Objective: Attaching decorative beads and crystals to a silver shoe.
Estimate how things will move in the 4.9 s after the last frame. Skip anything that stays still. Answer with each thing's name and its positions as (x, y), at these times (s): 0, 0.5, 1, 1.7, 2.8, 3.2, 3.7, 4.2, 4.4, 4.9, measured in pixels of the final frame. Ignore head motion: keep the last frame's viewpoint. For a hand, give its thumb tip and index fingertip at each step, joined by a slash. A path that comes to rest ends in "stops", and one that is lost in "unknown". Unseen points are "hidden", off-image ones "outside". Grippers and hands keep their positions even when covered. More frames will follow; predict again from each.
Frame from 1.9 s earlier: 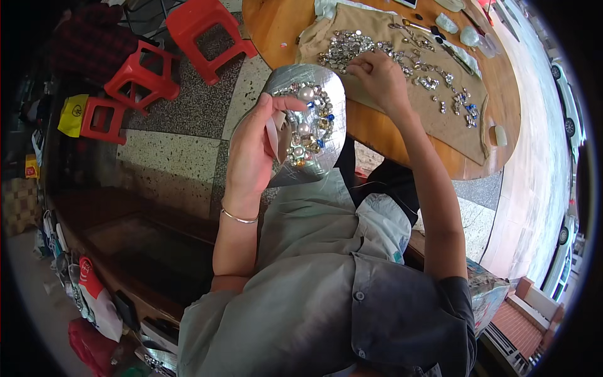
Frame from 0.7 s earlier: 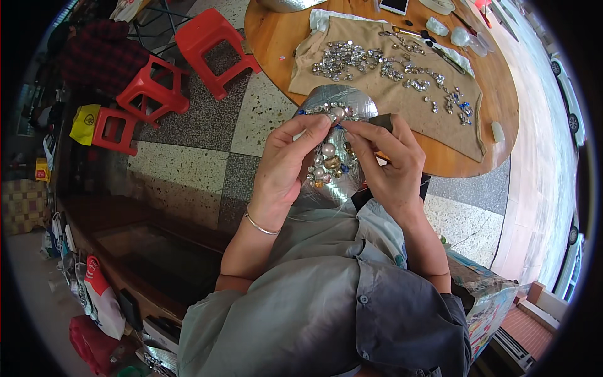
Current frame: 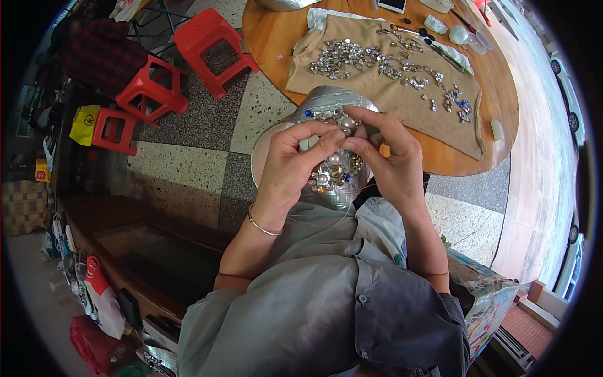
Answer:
silver beaded shoe upper: (330, 160) (336, 151) (321, 143) (318, 144) (314, 108) (318, 107) (328, 109) (332, 108) (315, 121) (386, 127)
needle with white thread: (330, 224) (340, 208) (326, 197) (337, 179) (345, 151) (363, 153) (356, 148) (357, 148) (355, 147) hidden
small faceted crystal: (343, 138) (340, 127) (325, 116) (331, 126) hidden hidden hidden hidden hidden hidden
left hand: (338, 136)/(342, 129) (328, 123)/(337, 122) (315, 119)/(321, 116) (323, 126)/(325, 121) (333, 149)/(321, 110) (336, 149)/(326, 110) (342, 154)/(324, 110) (349, 157)/(329, 115) (349, 163)/(347, 143) (375, 180)/(378, 144)
right hand: (350, 141)/(350, 122) (355, 142)/(353, 125) (343, 135)/(338, 120) (339, 134)/(339, 113) (363, 163)/(363, 154) (375, 154)/(375, 146) (367, 161)/(367, 150) (370, 162)/(369, 151) (367, 153)/(369, 144) (393, 138)/(379, 128)

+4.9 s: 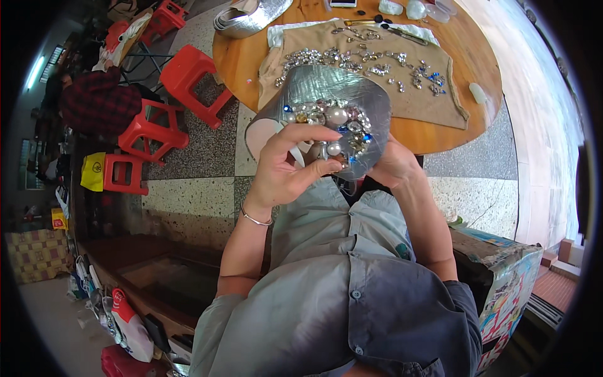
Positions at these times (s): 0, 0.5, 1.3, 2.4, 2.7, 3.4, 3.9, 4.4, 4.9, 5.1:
silver beaded shoe upper: (330, 121) (189, 126) (202, 142) (306, 142) (301, 136) (291, 136) (302, 139) (308, 144) stops
needle with white thread: hidden hidden (319, 154) (348, 144) (365, 138) (370, 162) (366, 172) (362, 183) (357, 195) hidden
left hand: (334, 172)/(324, 138) (171, 125)/(166, 121) (188, 137)/(181, 123) (300, 149)/(291, 120) (295, 149)/(284, 122) (306, 160)/(276, 130) (311, 166)/(279, 135) (315, 170)/(286, 138) stops
right hand: (352, 129)/(338, 123) (522, 138)/(517, 120) (521, 115)/(517, 104) (346, 154)/(336, 145) (387, 136)/(383, 144) (388, 126)/(381, 130) (340, 157)/(330, 155) (337, 165)/(325, 154) (342, 166)/(329, 158) (341, 169)/(327, 161)

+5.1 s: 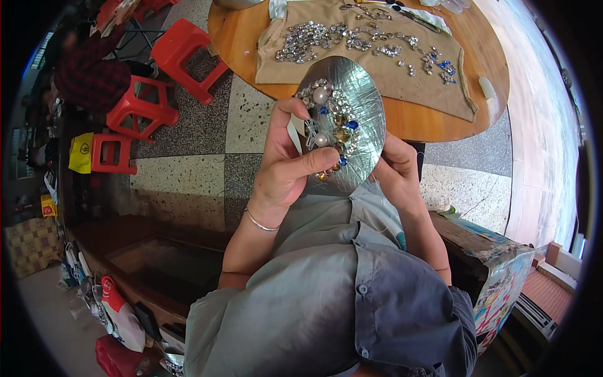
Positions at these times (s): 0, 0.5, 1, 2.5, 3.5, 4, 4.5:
silver beaded shoe upper: (337, 124) (343, 131) (349, 135) (319, 86) (336, 88) (350, 112) (349, 115)
needle with white thread: hidden hidden hidden (363, 138) (373, 132) (377, 129) (382, 127)
left hand: (336, 154)/(305, 111) (341, 160)/(311, 115) (348, 153)/(325, 115) (329, 118)/(294, 79) (355, 148)/(328, 99) (359, 143)/(340, 87) (374, 143)/(354, 88)
right hand: (365, 153)/(351, 144) (363, 155)/(350, 141) (364, 153)/(369, 110) (389, 133)/(387, 119) (399, 148)/(390, 131) (400, 137)/(392, 126) (396, 133)/(398, 106)

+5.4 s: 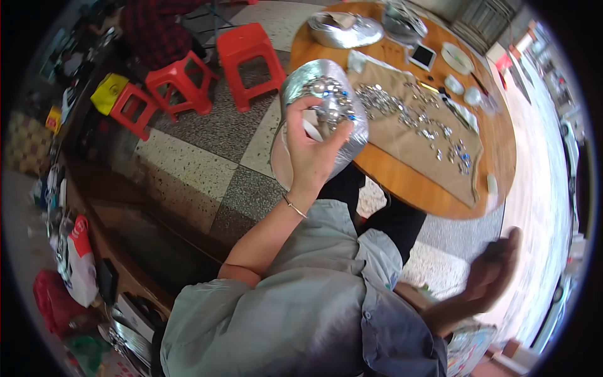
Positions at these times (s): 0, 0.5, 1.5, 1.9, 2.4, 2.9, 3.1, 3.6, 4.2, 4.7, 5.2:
silver beaded shoe upper: (325, 113) (231, 112) (353, 118) (360, 127) (346, 145) (386, 150) (387, 155) (392, 160) (145, 117) (346, 134) (399, 172)
needle with white thread: (374, 189) (370, 188) (383, 158) (384, 160) hidden hidden hidden hidden hidden hidden hidden
left hand: (353, 129)/(327, 101) (215, 93)/(195, 99) (370, 157)/(343, 114) (378, 169)/(354, 127) (377, 186)/(378, 170) (373, 168)/(358, 128) (375, 170)/(364, 130) (378, 169)/(372, 133) (137, 98)/(139, 91) (336, 139)/(329, 103) (391, 189)/(387, 146)
right hand: (511, 267)/(507, 237) (521, 332)/(524, 332) (391, 168)/(393, 160) (391, 173)/(393, 163) (387, 170)/(400, 154) (384, 173)/(378, 165) (392, 168)/(384, 158) (397, 175)/(389, 170) (519, 289)/(521, 284) (478, 213)/(476, 205) (396, 193)/(391, 185)

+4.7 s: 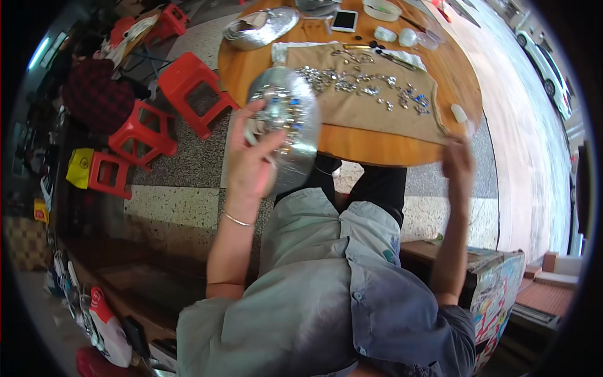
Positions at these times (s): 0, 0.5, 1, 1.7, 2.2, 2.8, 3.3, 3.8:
silver beaded shoe upper: (285, 124) (344, 139) (347, 152) (355, 157) (336, 156) (325, 161) (173, 145) (235, 121)
needle with white thread: hidden hidden hidden hidden (374, 186) hidden hidden (369, 201)
left hand: (277, 132)/(260, 104) (342, 157)/(324, 119) (344, 161)/(332, 125) (348, 163)/(339, 128) (347, 173)/(333, 140) (341, 185)/(331, 156) (183, 137)/(166, 131) (215, 123)/(213, 108)
right hand: (455, 147)/(450, 140) (357, 159)/(348, 153) (358, 164)/(350, 159) (364, 167)/(357, 166) (383, 152)/(384, 132) (372, 167)/(370, 162) unknown

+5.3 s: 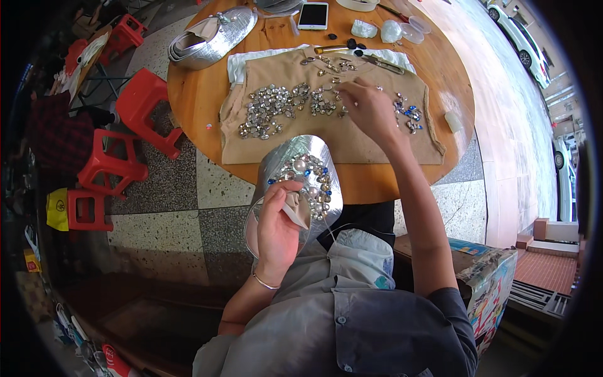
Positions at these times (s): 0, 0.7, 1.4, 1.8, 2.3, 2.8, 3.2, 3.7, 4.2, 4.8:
silver beaded shoe upper: (303, 187) (298, 186) (306, 198) (309, 193) (306, 196) (300, 198) (294, 198) (290, 199) (291, 199) (298, 202)
needle with white thread: (353, 226) (354, 235) (337, 249) (351, 237) (338, 249) (327, 261) (331, 253) (331, 255) (332, 253) (338, 228)
small faceted crystal: hidden (375, 163) (311, 206) (308, 216) (307, 205) (308, 208) (312, 209) (315, 215) (317, 213) hidden
left hand: (276, 191)/(293, 182) (274, 189)/(284, 179) (302, 210)/(310, 205) (292, 205)/(300, 198) (290, 211)/(302, 202) (299, 217)/(303, 204) (306, 216)/(305, 202) (307, 218)/(307, 209) (310, 221)/(312, 211) (300, 207)/(283, 191)
right hand: (346, 95)/(341, 89) (376, 169)/(368, 160) (325, 209)/(317, 197) (322, 224)/(321, 213) (322, 226)/(318, 212) (324, 225)/(318, 215) (323, 216)/(328, 198) (323, 225)/(318, 201) (329, 219)/(326, 205) (352, 229)/(353, 226)

